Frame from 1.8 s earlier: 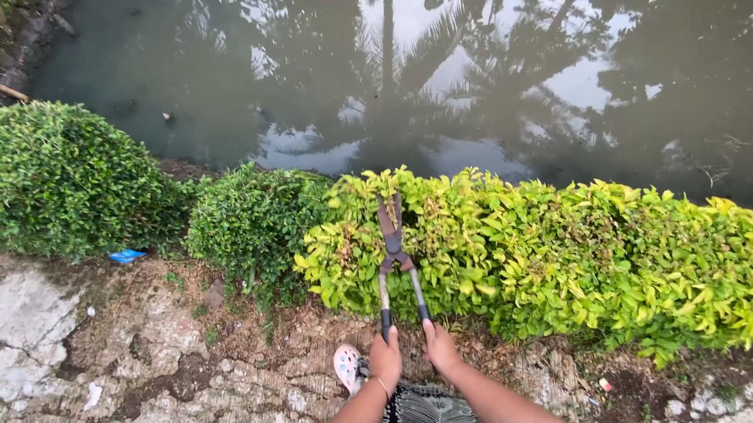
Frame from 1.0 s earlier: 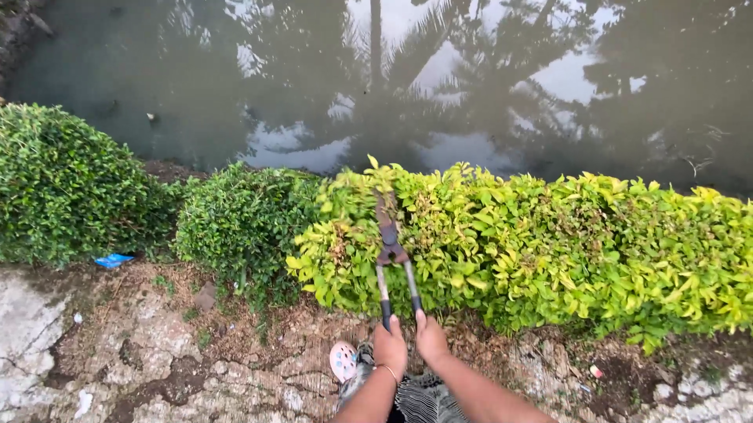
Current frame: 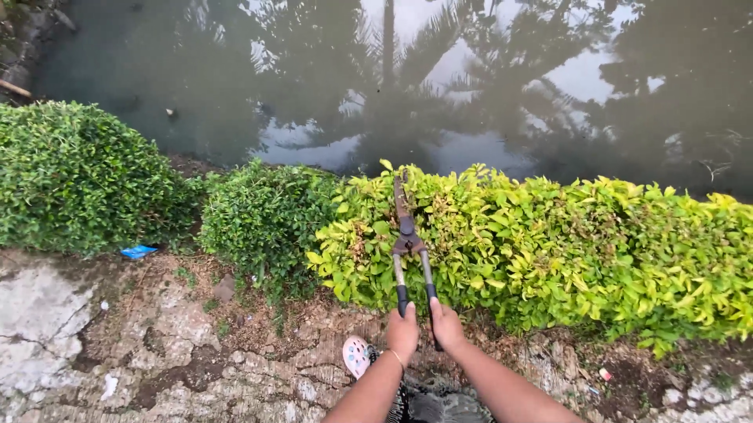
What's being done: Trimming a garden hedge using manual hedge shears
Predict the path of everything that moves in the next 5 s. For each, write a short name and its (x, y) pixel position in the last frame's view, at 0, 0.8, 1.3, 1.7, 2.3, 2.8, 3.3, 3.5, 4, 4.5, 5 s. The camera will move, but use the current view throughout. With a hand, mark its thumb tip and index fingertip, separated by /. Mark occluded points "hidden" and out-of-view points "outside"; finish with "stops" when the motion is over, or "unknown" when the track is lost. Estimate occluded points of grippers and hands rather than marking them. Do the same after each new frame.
manual hedge shears with black grips: (408, 237) (354, 185) (367, 212) (356, 216) (356, 240) (373, 300) (364, 287) (359, 277) (346, 273) (349, 268) (295, 256)
left hand: (410, 304)/(412, 317) (330, 243)/(332, 261) (345, 277)/(345, 297) (371, 268)/(370, 290) (323, 346)/(319, 335) (348, 404)/(345, 407) (339, 379)/(335, 384) (330, 366)/(324, 368) (321, 355)/(322, 359) (337, 350)/(340, 356) (315, 346)/(326, 354)
right hand: (433, 298)/(429, 320) (404, 218)/(406, 229) (413, 269)/(415, 277) (363, 264)/(373, 274) (435, 323)/(430, 314) (449, 381)/(447, 378) (432, 360)/(430, 356) (420, 352)/(419, 344) (369, 343)/(371, 356) (353, 337)/(349, 353) (307, 348)/(314, 347)

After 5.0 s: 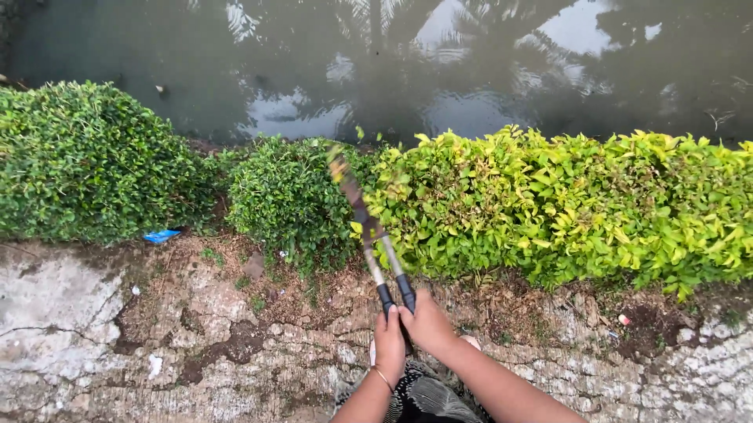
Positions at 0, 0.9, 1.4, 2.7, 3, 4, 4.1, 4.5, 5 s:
manual hedge shears with black grips: (368, 223) (404, 239) (409, 223) (405, 182) (445, 248) (453, 249) (458, 241) (462, 237) (453, 232)
left hand: (393, 307)/(402, 314) (375, 321)/(373, 322) (405, 303)/(400, 312) (407, 267)/(405, 271) (395, 330)/(389, 329) (411, 315)/(403, 317) (415, 307)/(405, 310) (417, 299)/(409, 304) (416, 298)/(413, 301)
right hand: (401, 308)/(406, 307) (457, 321)/(455, 314) (423, 302)/(428, 309) (447, 254)/(447, 254) (505, 334)/(503, 328) (489, 333)/(488, 329) (493, 325)/(491, 321) (500, 316)/(500, 315) (487, 301)/(485, 311)

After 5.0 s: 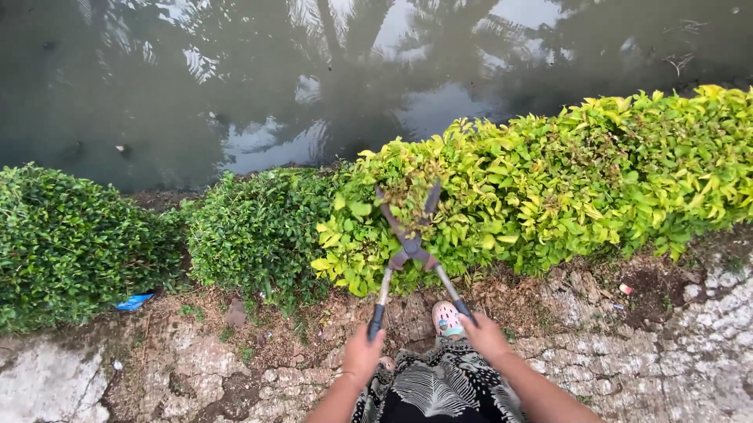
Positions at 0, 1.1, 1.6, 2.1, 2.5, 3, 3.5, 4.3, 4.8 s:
manual hedge shears with black grips: (412, 250) (408, 267) (435, 250) (442, 228) (443, 222) (441, 217) (438, 200) (426, 244) (407, 203)
left hand: (383, 332)/(382, 336) (369, 367)/(362, 362) (392, 332)/(384, 334) (398, 298)/(391, 300) (432, 301)/(429, 301) (435, 284)/(435, 287) (441, 276)/(441, 277) (404, 331)/(401, 325) (393, 280)/(378, 268)
right hand: (461, 319)/(462, 329) (474, 362)/(474, 358) (483, 345)/(481, 341) (490, 305)/(492, 313) (452, 296)/(449, 302) (448, 279)/(445, 290) (455, 269)/(456, 280) (487, 318)/(484, 315) (457, 268)/(452, 274)

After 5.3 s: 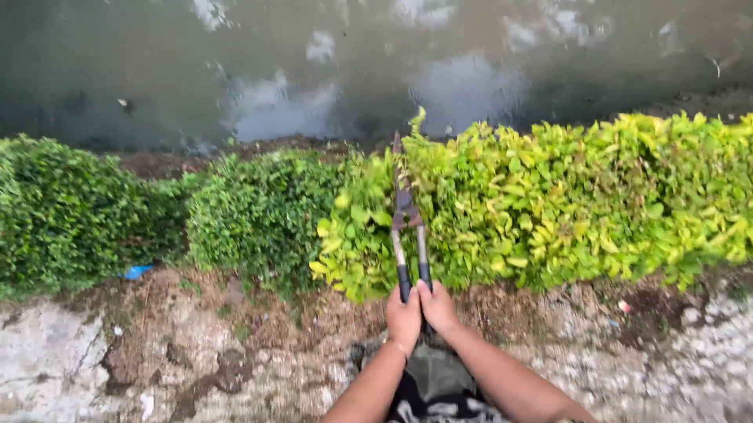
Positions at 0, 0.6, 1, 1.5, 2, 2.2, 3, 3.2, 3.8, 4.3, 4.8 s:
manual hedge shears with black grips: (406, 211) (421, 242) (435, 207) (431, 196) (425, 217) (442, 277) (460, 288) (467, 322) (475, 346) (471, 286) (471, 276)
left hand: (415, 287)/(415, 291) (380, 334)/(368, 315) (403, 288)/(398, 279) (431, 280)/(426, 282) (390, 326)/(379, 304) (404, 384)/(401, 366) (418, 388)/(406, 365) outside/(412, 400) outside (442, 383)/(421, 361) (433, 364)/(426, 351)
right hand: (419, 281)/(419, 294) (486, 335)/(487, 334) (481, 287)/(482, 290) (456, 269)/(457, 283) (518, 306)/(513, 294) (534, 359)/(534, 350) (525, 370)/(531, 372) (533, 407)/(534, 402) outside (538, 361)/(540, 362) (531, 351)/(536, 352)

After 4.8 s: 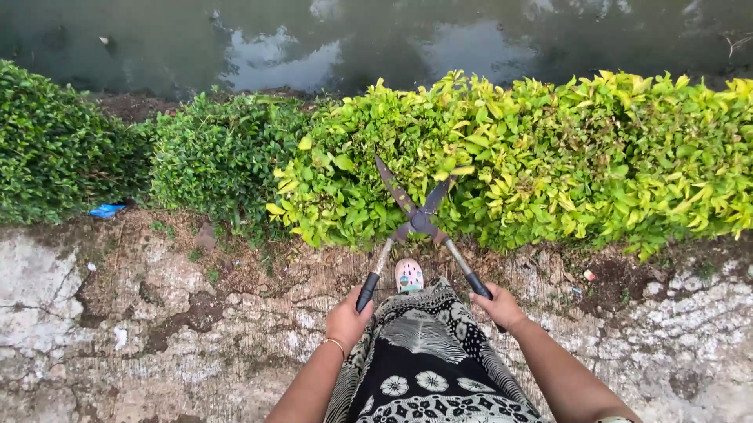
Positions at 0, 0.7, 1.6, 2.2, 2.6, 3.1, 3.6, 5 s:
manual hedge shears with black grips: (419, 223) (409, 212) (410, 186) (432, 201) (429, 183) (439, 169) (435, 146) (379, 153)
left hand: (369, 303)/(366, 292) (385, 299)/(380, 289) (383, 281)/(376, 259) (383, 279)/(380, 266) (414, 270)/(406, 256) (412, 260)/(408, 244) (400, 222)/(391, 213) (355, 237)/(349, 226)
right hand: (470, 299)/(475, 300) (439, 290)/(439, 299) (444, 274)/(444, 280) (469, 283)/(470, 297) (441, 263)/(441, 276) (465, 259)/(464, 269) (470, 221)/(467, 235) (424, 225)/(425, 240)

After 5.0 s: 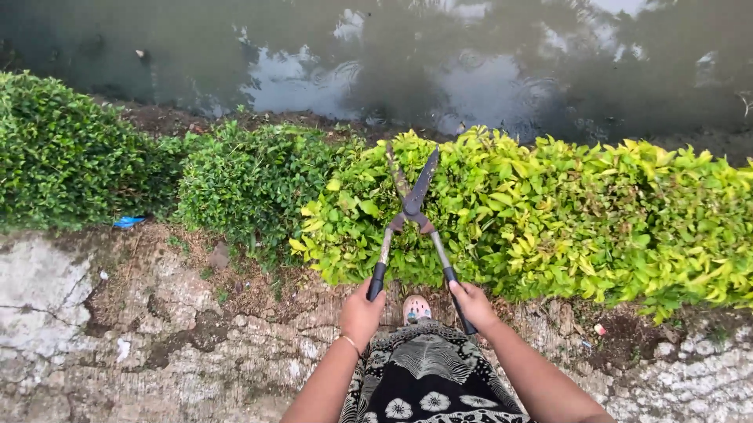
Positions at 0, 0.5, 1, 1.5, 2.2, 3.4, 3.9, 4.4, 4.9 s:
manual hedge shears with black grips: (412, 211) (412, 213) (387, 242) (384, 220) (373, 283) (341, 263) (412, 313) (409, 269) (406, 259)
left hand: (383, 295)/(377, 281) (383, 306)/(371, 287) (363, 336)/(354, 320) (367, 310)/(363, 293) (359, 395)/(346, 374) (346, 372)/(342, 354) (369, 421)/(364, 394) (377, 362)/(371, 344) (407, 354)/(402, 337)
right hand: (450, 285)/(449, 299) (455, 294)/(456, 300) (441, 316)/(451, 322) (427, 292)/(433, 302) (445, 355)/(450, 356) (400, 344)/(401, 345) (465, 401)/(468, 408) (453, 348)/(457, 358) (423, 337)/(423, 349)

